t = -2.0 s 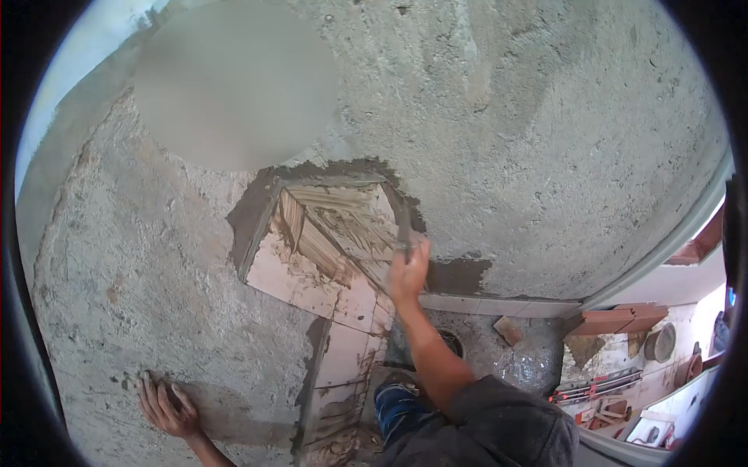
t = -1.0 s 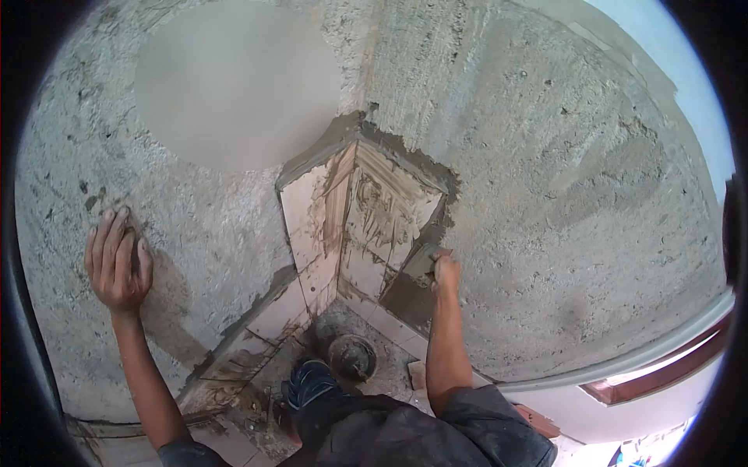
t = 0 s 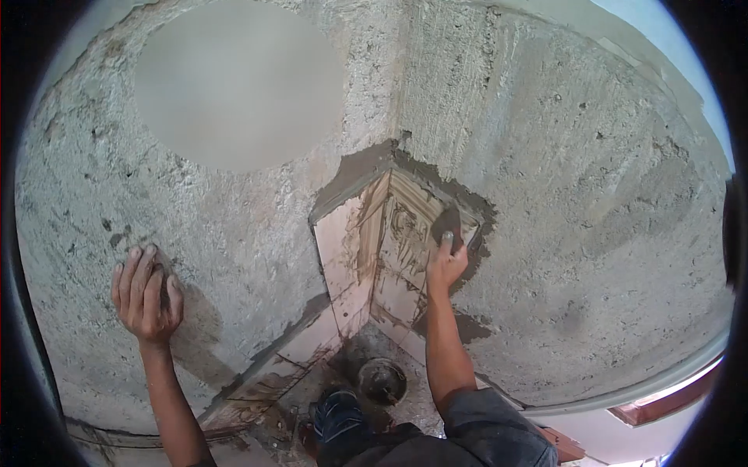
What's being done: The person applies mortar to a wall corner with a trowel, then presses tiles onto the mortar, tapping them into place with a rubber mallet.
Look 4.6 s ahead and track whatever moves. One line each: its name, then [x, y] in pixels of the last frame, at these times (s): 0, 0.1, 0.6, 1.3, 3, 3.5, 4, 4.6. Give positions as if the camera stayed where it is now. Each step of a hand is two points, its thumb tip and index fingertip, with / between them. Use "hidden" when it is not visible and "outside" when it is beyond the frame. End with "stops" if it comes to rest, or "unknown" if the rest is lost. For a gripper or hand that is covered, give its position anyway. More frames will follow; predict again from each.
flat grey mortar scraper: [446, 224] [428, 210] [384, 192] [369, 197] [390, 375] hidden hidden [335, 343]
left hand: [163, 276]/[159, 270] [164, 276]/[160, 270] [167, 274]/[161, 268] [163, 273]/[159, 271] [200, 266]/[197, 256] unknown
right hand: [448, 238]/[453, 231] [431, 225]/[437, 218] [386, 207]/[391, 202] [363, 210]/[364, 194] [387, 378]/[390, 377] unknown

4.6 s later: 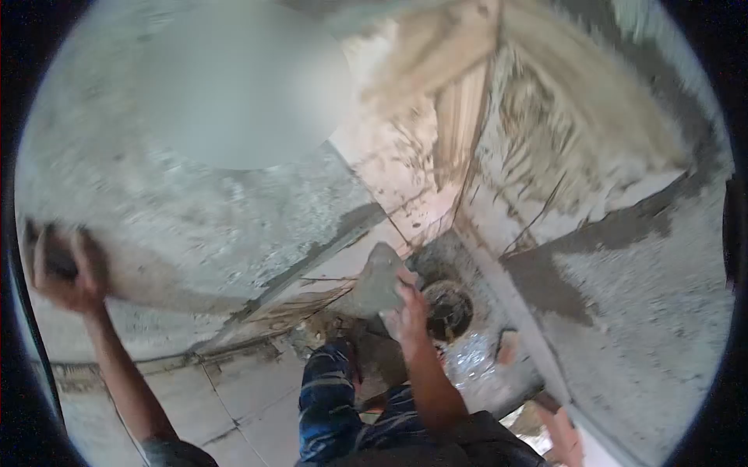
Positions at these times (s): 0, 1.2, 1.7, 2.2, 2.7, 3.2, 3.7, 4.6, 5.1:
flat grey mortar scraper: [380, 280] [380, 236] [367, 187] [398, 249] [389, 222] [379, 63] [524, 292] [445, 316] [451, 330]
left hand: [72, 232]/[48, 226] [63, 237]/[40, 237] [59, 238]/[38, 242] [57, 238]/[40, 243] [56, 240]/[41, 243] [40, 252]/[40, 258] [86, 235]/[66, 220] [151, 169]/[112, 156] [176, 176]/[137, 160]
right hand: [397, 291]/[397, 275] [393, 237]/[384, 237] [380, 198]/[370, 185] [415, 255]/[415, 233] [403, 222]/[399, 211] [426, 74]/[407, 59] [517, 323]/[522, 307] [448, 328]/[450, 318] [457, 332]/[459, 330]

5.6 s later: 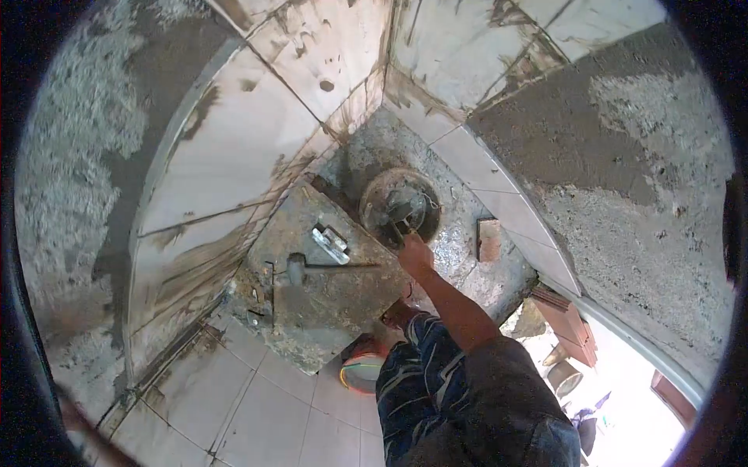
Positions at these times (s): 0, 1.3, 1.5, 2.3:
right hand: [402, 251]/[405, 241] [390, 219]/[385, 214] [397, 232]/[392, 226] [372, 380]/[361, 384]

